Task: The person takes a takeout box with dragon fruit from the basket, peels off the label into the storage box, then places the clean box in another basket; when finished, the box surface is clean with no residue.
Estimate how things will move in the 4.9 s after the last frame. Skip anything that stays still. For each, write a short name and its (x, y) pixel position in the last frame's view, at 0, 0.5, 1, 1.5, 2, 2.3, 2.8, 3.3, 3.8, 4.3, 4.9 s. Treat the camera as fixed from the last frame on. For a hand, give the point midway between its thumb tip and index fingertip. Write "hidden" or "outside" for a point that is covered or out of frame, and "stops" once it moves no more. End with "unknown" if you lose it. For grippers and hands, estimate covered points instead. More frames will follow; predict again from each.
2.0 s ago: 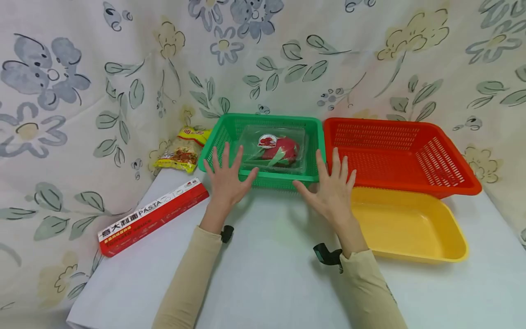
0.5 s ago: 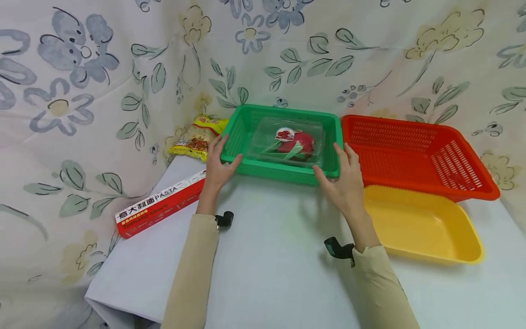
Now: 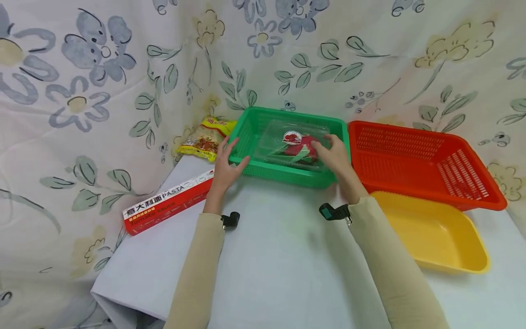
clear plastic takeout box with dragon fruit: (293, 144) (292, 145) (288, 145) (288, 143) (295, 133) (307, 136) (327, 174) (317, 209) (311, 215) stops
round red and white sticker label: (293, 137) (293, 137) (285, 136) (285, 132) (298, 118) (312, 123) (331, 166) (319, 203) (310, 209) (304, 209) (305, 209)
right hand: (320, 137) (324, 143) (322, 142) (324, 137) (345, 129) (365, 139) (387, 184) (375, 218) (361, 221) (354, 221) (354, 224)

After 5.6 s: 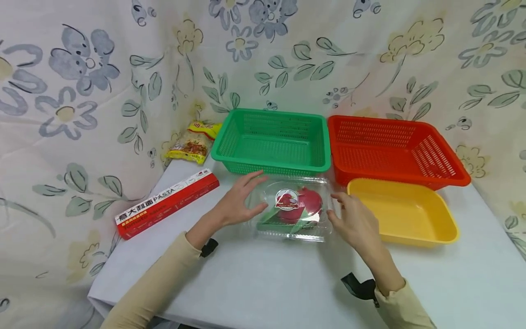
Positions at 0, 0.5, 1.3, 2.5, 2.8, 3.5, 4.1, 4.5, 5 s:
round red and white sticker label: (287, 199) (287, 199) (286, 200) (286, 200) (286, 200) (286, 197) (286, 191) (315, 180) (353, 170)
right hand: (331, 206) (299, 201) (292, 196) (292, 191) (291, 192) (288, 188) (294, 185) (318, 176) (361, 168)

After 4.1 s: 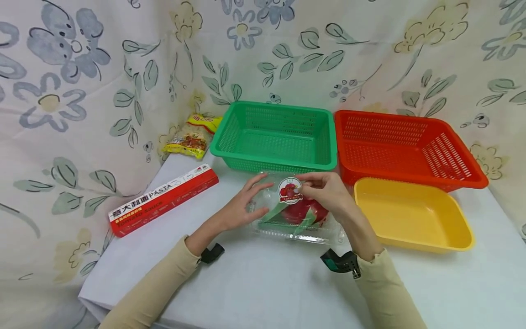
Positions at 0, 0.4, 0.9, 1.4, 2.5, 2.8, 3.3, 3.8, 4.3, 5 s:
round red and white sticker label: (290, 191) (321, 180) (363, 170) (392, 181) (397, 200) (391, 204) (387, 211) (380, 212) stops
right hand: (299, 185) (325, 176) (372, 168) (400, 176) (402, 199) (399, 202) (390, 205) (385, 207) (384, 208) (385, 202)

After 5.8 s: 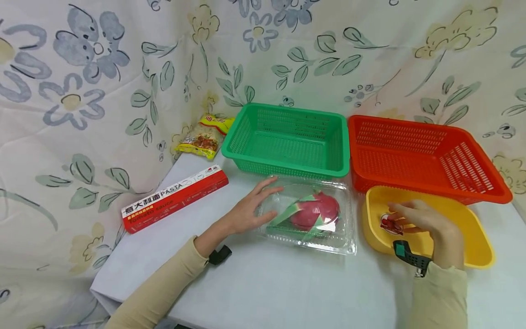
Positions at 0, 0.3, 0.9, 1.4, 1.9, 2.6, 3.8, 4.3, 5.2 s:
right hand: (390, 211) (389, 209) (361, 193) (343, 207) (346, 211) (349, 214) (389, 186) (461, 171) (474, 185)

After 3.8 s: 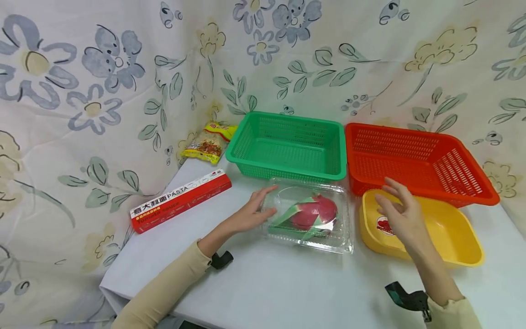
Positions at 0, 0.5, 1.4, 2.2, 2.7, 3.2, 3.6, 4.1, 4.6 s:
clear plastic takeout box with dragon fruit: (307, 215) (307, 215) (306, 213) (315, 202) (338, 177) (380, 170) (413, 153) (416, 148) (419, 145)
left hand: (276, 199) (275, 195) (271, 191) (274, 180) (288, 161) (331, 151) (362, 133) (379, 125) (391, 121)
right hand: (382, 187) (449, 174) (462, 187) (465, 189) (460, 191) (465, 188) (464, 187) (472, 182) (473, 182)

